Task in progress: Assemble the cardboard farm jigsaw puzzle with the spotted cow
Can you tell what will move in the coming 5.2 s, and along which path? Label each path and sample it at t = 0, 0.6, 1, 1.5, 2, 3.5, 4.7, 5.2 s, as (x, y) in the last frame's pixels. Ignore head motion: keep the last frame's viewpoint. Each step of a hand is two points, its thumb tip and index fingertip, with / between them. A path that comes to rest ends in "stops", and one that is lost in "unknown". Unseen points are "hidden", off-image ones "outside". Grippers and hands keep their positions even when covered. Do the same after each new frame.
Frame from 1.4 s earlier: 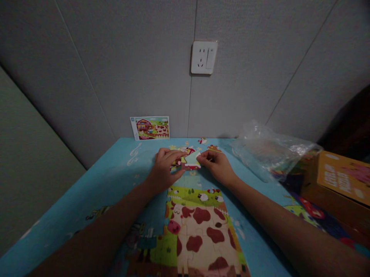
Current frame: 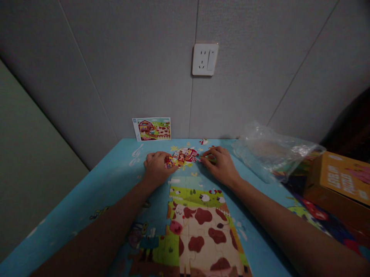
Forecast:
red and purple puzzle piece: hidden (176, 158) (187, 160) (172, 162) (168, 167) (168, 167) hidden hidden
red barn puzzle piece: hidden hidden hidden (190, 159) (190, 159) (190, 159) (190, 159) (182, 167)
left hand: (176, 166)/(170, 157) (176, 156)/(172, 155) (180, 160)/(181, 160) (173, 163)/(168, 159) (153, 149)/(147, 146) (161, 159)/(163, 153) (174, 162)/(176, 158) (182, 169)/(179, 165)
right hand: (203, 158)/(203, 157) (193, 170)/(189, 158) (197, 162)/(195, 151) (203, 161)/(201, 158) (207, 158)/(204, 157) (191, 172)/(191, 165) (194, 169)/(190, 166) (195, 171)/(189, 165)

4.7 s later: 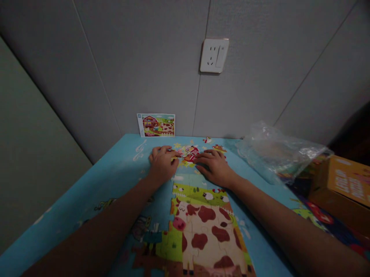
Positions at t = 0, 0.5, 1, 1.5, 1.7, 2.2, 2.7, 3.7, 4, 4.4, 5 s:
red barn puzzle piece: (190, 156) (188, 165) (187, 164) (176, 148) (169, 156) hidden hidden hidden hidden hidden hidden
pale blue and green puzzle piece: hidden hidden hidden hidden hidden hidden (208, 160) (211, 151) (200, 156) (210, 156) hidden
left hand: (177, 160)/(179, 156) (185, 167)/(182, 163) (184, 169)/(179, 163) (174, 154)/(171, 153) (167, 156)/(164, 154) (195, 173)/(201, 169) (169, 152)/(173, 152) (182, 160)/(186, 157) (191, 168)/(194, 153) (174, 154)/(174, 158) (184, 159)/(185, 144)
right hand: (197, 168)/(193, 164) (198, 169)/(192, 163) (197, 169)/(193, 158) (204, 161)/(205, 153) (203, 161)/(206, 152) (194, 174)/(194, 154) (207, 165)/(212, 152) (218, 150)/(218, 153) (208, 155)/(209, 164) (214, 157)/(215, 151) (202, 165)/(204, 157)

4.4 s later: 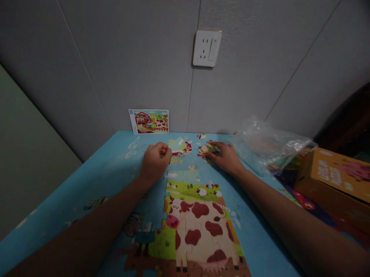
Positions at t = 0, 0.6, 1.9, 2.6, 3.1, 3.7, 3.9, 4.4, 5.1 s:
red and white striped roof puzzle piece: hidden hidden (174, 154) (163, 155) (163, 153) (188, 161) (190, 159) (169, 146) (164, 145)
left hand: (167, 150)/(167, 154) (177, 154)/(178, 139) (173, 152)/(173, 141) (161, 151)/(156, 142) (165, 150)/(164, 143) (184, 165)/(189, 151) (184, 165)/(186, 159) (169, 151)/(164, 148) (162, 148)/(158, 144)
right hand: (207, 152)/(208, 146) (195, 160)/(197, 151) (209, 150)/(208, 147) (204, 156)/(211, 152) (205, 159)/(215, 160) (194, 161)/(193, 149) (196, 158)/(194, 148) (209, 150)/(209, 143) (201, 138)/(208, 137)

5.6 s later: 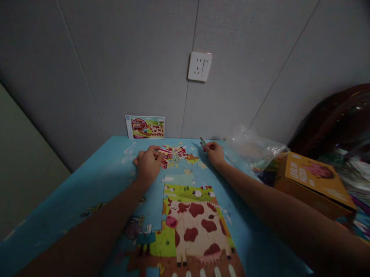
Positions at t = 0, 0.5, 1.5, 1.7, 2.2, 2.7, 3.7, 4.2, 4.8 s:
partly assembled cow puzzle: (194, 223) (194, 223) (197, 213) (194, 207) (195, 204) (195, 209) stops
clear plastic bag: (248, 150) (248, 150) (248, 150) (248, 150) (248, 150) (248, 150) (207, 156) (222, 133) (230, 136)
red and white striped roof puzzle piece: (165, 152) (169, 156) stops
left hand: (163, 153)/(160, 150) (166, 155)/(165, 150) (166, 162)/(166, 151) (166, 162)/(167, 152) (167, 161)/(167, 151) (167, 161)/(166, 151) stops
right hand: (205, 147)/(205, 147) (202, 157)/(200, 155) outside/(132, 239) outside/(135, 232) outside/(141, 264) (215, 149)/(224, 130) (200, 169)/(202, 166) (211, 154)/(216, 139) (213, 151)/(210, 137)

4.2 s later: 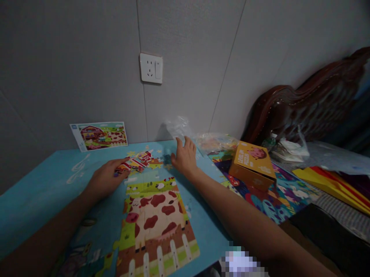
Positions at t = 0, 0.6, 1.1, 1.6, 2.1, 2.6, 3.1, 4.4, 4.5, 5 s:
clear plastic bag: (180, 132) (184, 134) (205, 135) (185, 154) (185, 154) (185, 154) (181, 139) (191, 138) stops
red and white striped roof puzzle piece: (134, 164) (131, 165) (102, 155) (139, 166) (139, 167) (141, 165) (137, 163) hidden hidden hidden
left hand: (128, 169)/(127, 159) (126, 167)/(124, 157) (112, 154)/(105, 150) (144, 175)/(146, 160) (141, 171)/(142, 152) (140, 167)/(139, 162) (135, 165)/(134, 163) (145, 172)/(141, 180) (147, 174)/(142, 179) (129, 161)/(130, 161)
right hand: (175, 154)/(178, 139) (175, 151)/(171, 138) (186, 143)/(189, 135) (142, 168)/(145, 165) (144, 169)/(151, 171) (152, 162)/(154, 163) (184, 146)/(185, 147) (146, 166)/(148, 167) (145, 167)/(145, 167) (145, 168)/(151, 175)

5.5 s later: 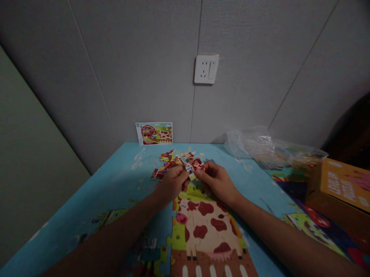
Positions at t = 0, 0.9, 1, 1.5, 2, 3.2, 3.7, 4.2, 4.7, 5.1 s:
red and purple puzzle piece: hidden (168, 170) (168, 168) (190, 165) (193, 168) (184, 173) hidden hidden hidden hidden
red and white patterned puzzle piece: (195, 167) (220, 162) (219, 160) hidden hidden hidden hidden hidden hidden hidden
pale blue puzzle piece with roof edge: hidden hidden hidden hidden hidden (216, 156) (193, 168) (208, 160) hidden hidden
left hand: (193, 169)/(188, 177) (167, 174)/(156, 171) (164, 169)/(156, 166) (187, 163)/(188, 171) (191, 169)/(192, 164) (180, 167)/(181, 168) (188, 166)/(185, 165) (187, 169)/(188, 162) (176, 168)/(179, 163) (181, 175)/(185, 173)
right hand: (195, 171)/(201, 175) (224, 160)/(224, 162) (225, 158)/(224, 159) (198, 165)/(201, 166) (206, 160)/(204, 159) (214, 158)/(213, 158) (205, 169)/(193, 160) (207, 161)/(205, 159) (210, 161)/(209, 153) (202, 170)/(198, 163)

